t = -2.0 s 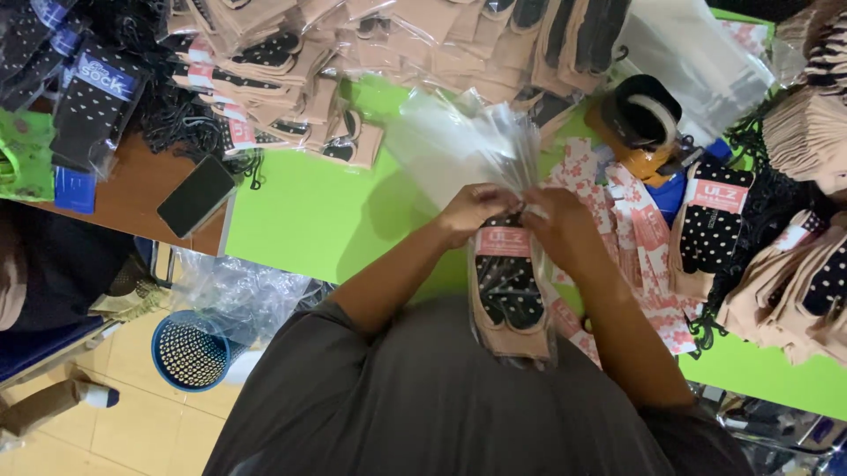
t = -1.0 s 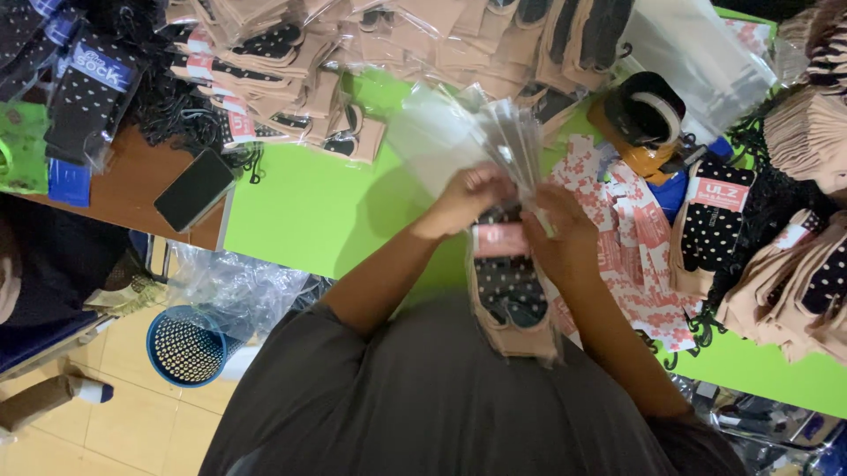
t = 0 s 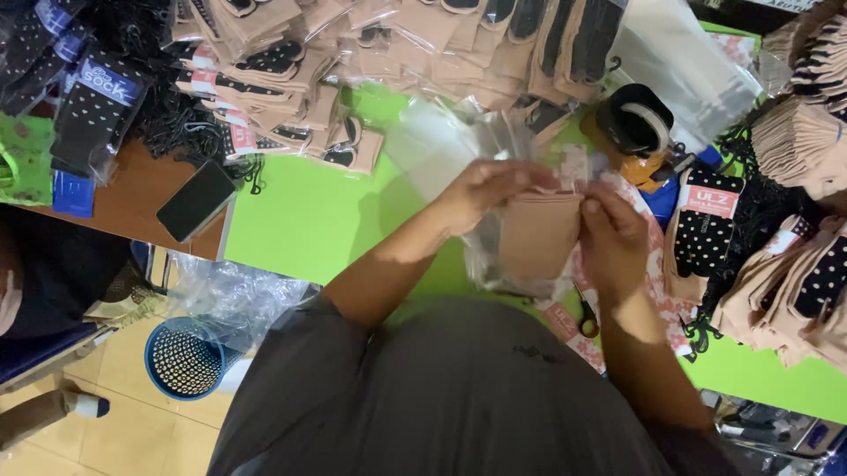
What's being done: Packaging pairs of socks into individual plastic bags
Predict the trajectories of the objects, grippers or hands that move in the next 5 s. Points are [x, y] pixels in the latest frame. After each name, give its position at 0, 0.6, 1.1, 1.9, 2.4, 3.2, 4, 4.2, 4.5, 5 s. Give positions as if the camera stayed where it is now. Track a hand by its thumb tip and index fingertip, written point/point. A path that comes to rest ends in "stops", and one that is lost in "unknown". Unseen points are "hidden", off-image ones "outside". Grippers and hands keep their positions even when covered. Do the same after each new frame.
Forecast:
bagged polka-dot sock pair: [536, 238] [532, 249] [513, 231] [279, 44] [250, 21] stops
black and beige polka-dot sock pair: [701, 233] [701, 233] [701, 233] [702, 222] [692, 232] [546, 287] [547, 265] [535, 252] [551, 260] [549, 256]
clear plastic bag: hidden hidden hidden hidden hidden [466, 182] [483, 178] [492, 165] [529, 178] [528, 181]
left hand: [532, 177]/[553, 174] [520, 220]/[529, 211] [488, 200]/[498, 185] [272, 81]/[284, 77] [507, 227]/[502, 213] [486, 238]/[475, 241] [519, 224]/[528, 209] [523, 205]/[513, 199] [545, 211]/[547, 204] [545, 224]/[546, 194]
right hand: [585, 207]/[582, 188] [644, 199]/[649, 186] [668, 188]/[672, 181] [720, 203]/[762, 176] [698, 197]/[714, 208] [525, 260]/[517, 238] [544, 240]/[563, 211] [548, 239]/[557, 214] [554, 233]/[595, 182] [557, 243]/[610, 188]

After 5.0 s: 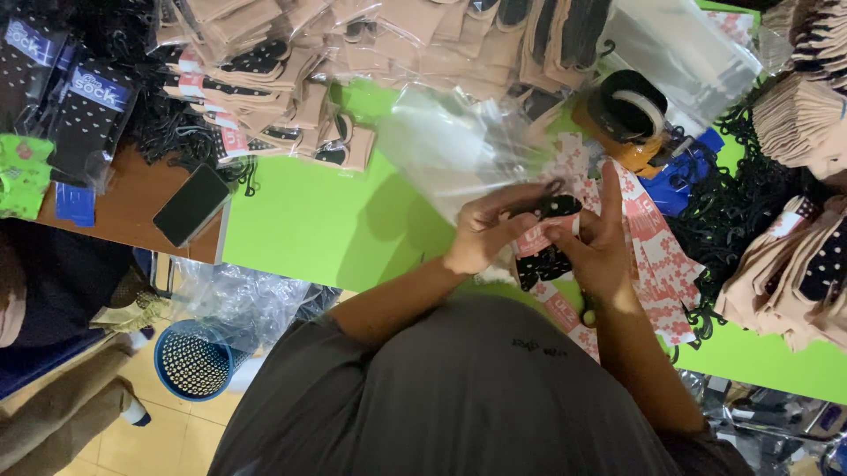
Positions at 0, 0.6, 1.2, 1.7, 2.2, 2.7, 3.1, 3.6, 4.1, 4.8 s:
black and beige polka-dot sock pair: [545, 247] [537, 251] [537, 251] [538, 250] [533, 242] [530, 235] [505, 268] [519, 229] [507, 257] [503, 243]
clear plastic bag: [523, 172] [511, 163] [503, 163] [511, 151] [520, 163] [524, 172] [504, 224] [519, 225] [507, 258] [503, 243]
left hand: [541, 215]/[541, 185] [521, 202]/[535, 187] [531, 201]/[530, 194] [534, 215]/[533, 197] [524, 204]/[523, 194] [509, 217]/[514, 224] [477, 229]/[496, 214] [476, 194]/[505, 221] [489, 184]/[493, 179] [475, 156]/[477, 157]
right hand: [555, 234]/[608, 176] [553, 238]/[597, 184] [558, 225]/[600, 169] [548, 230]/[588, 173] [553, 228]/[582, 179] [536, 216]/[560, 175] [521, 260]/[512, 251] [515, 273]/[516, 247] [556, 273]/[524, 245] [531, 231]/[546, 206]

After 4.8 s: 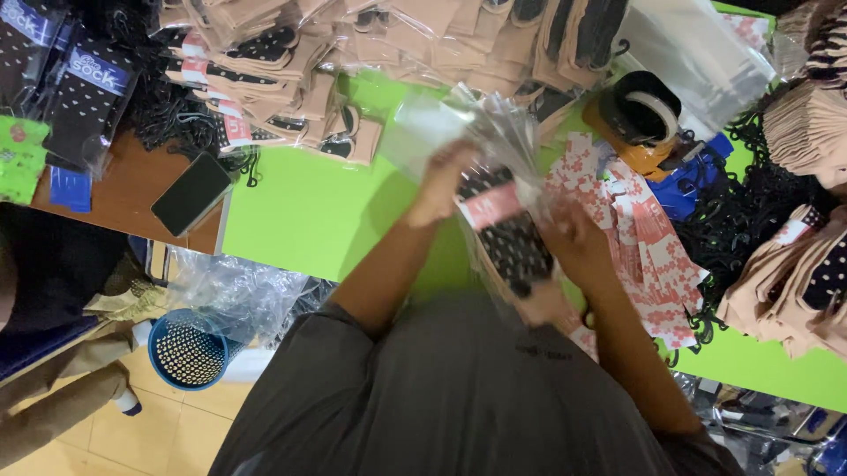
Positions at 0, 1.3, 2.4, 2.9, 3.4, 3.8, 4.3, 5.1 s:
black and beige polka-dot sock pair: [510, 245] [533, 241] [535, 228] [271, 7] outside stops
clear plastic bag: [510, 245] [533, 241] [535, 228] [271, 7] outside stops
black and beige polka-dot sock pair: hidden hidden hidden hidden hidden [815, 237] [691, 248] [586, 255]
bunch of labelled polka-dot socks: hidden [834, 267] [834, 267] outside outside outside [747, 251] [771, 243]
left hand: [485, 155]/[486, 156] [515, 205]/[532, 200] [526, 198]/[549, 192] [193, 6]/outside [508, 219]/[502, 189] [517, 217]/[511, 187] [493, 227]/[500, 214] [487, 220]/[488, 215]
right hand: [538, 233]/[553, 208] [579, 215]/[572, 226] [547, 201]/[577, 137] unknown

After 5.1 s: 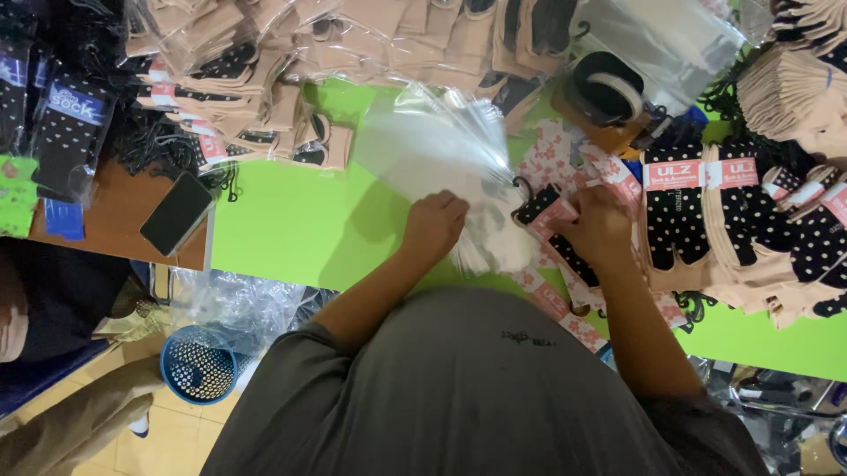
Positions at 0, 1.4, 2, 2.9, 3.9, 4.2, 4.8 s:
black and beige polka-dot sock pair: [566, 241] [539, 226] [505, 285] [505, 264] [492, 191] [524, 179] [507, 243]
clear plastic bag: [450, 178] [532, 155] [483, 215] [506, 260] [493, 191] [528, 175] [507, 243]
left hand: [463, 214]/[464, 209] [546, 206]/[536, 196] [497, 202]/[526, 222] [492, 188]/[499, 185] [423, 123]/[405, 87] [505, 161]/[506, 138] [499, 229]/[507, 220]
right hand: [552, 225]/[574, 202] [554, 205]/[608, 152] [513, 224]/[514, 219] [519, 181]/[508, 163] [586, 218]/[566, 215] [597, 179]/[631, 145] [616, 202]/[578, 207]

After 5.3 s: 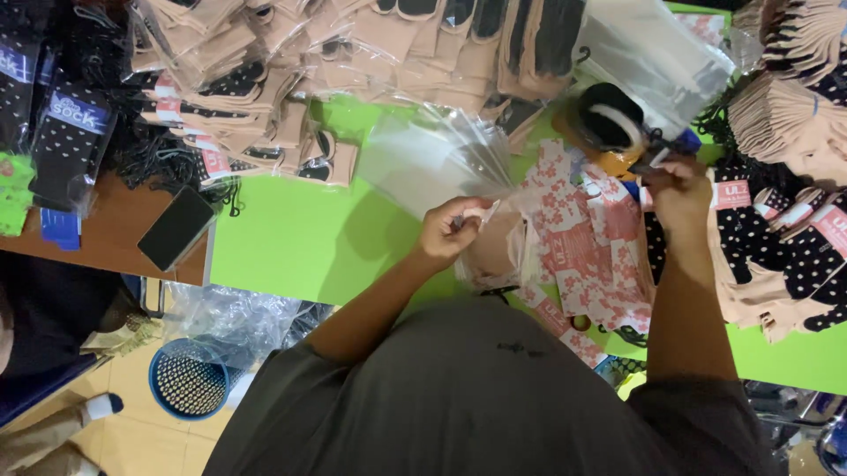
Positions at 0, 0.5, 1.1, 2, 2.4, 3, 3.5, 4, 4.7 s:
black and beige polka-dot sock pair: [498, 249] [487, 252] [212, 54] [181, 43] stops
clear plastic bag: [498, 249] [487, 252] [212, 54] [181, 43] stops
black and beige polka-dot sock pair: [662, 245] [662, 245] [659, 234] [615, 318] [510, 263] [524, 270] [507, 255] [508, 233] [487, 293]
clear plastic bag: hidden hidden hidden [453, 196] [448, 185] [451, 183] [509, 191] [508, 164] [480, 216]
left hand: [478, 221]/[490, 206] [480, 224]/[491, 187] [275, 84]/[244, 30] [464, 217]/[466, 224] [473, 224]/[472, 221] [488, 240]/[496, 216] [501, 202]/[501, 188] [512, 227]/[519, 221] [471, 209]/[506, 232]
right hand: [656, 173]/[649, 168] [509, 224]/[539, 158] [652, 208]/[668, 195] [615, 296]/[592, 266] [495, 231]/[515, 201] [509, 235]/[527, 207] [532, 229]/[556, 183] [529, 203]/[575, 165] [519, 232]/[511, 232]

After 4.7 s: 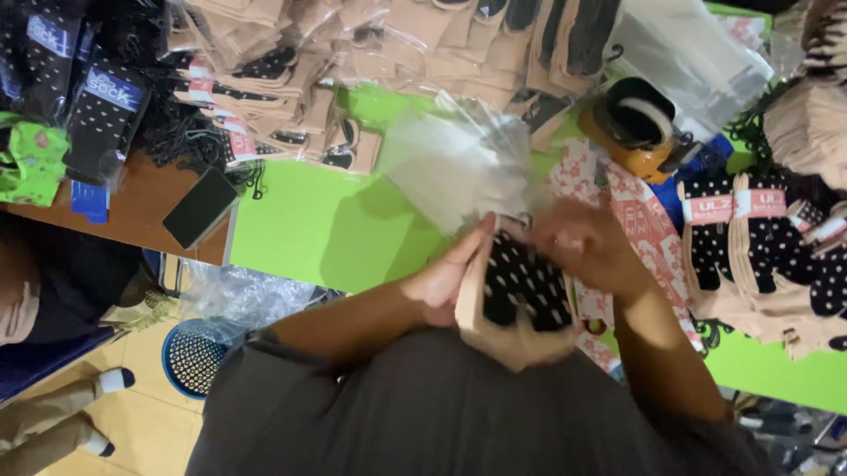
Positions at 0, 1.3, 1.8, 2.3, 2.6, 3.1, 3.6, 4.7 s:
black and beige polka-dot sock pair: [519, 291] [528, 282] [489, 234] [582, 252] [536, 255] [534, 272] [516, 249] [508, 251]
clear plastic bag: [506, 218] [527, 278] [489, 231] [582, 252] [536, 255] [534, 270] [516, 247] [511, 251]
orange tape dispenser: [634, 128] [634, 128] [634, 128] [634, 128] [634, 128] [634, 128] [634, 128] [625, 146]
left hand: [497, 211]/[530, 235] [512, 188]/[513, 179] [437, 145]/[441, 155] [510, 285]/[557, 230] [515, 200]/[541, 195] [489, 283]/[523, 255] [498, 221]/[505, 216] [483, 226]/[504, 214]
right hand: [546, 236]/[537, 235] [531, 203]/[518, 181] [542, 264]/[540, 261] [632, 245]/[609, 237] [588, 204]/[580, 184] [577, 242]/[565, 254] [684, 170]/[678, 153] [693, 174]/[702, 175]

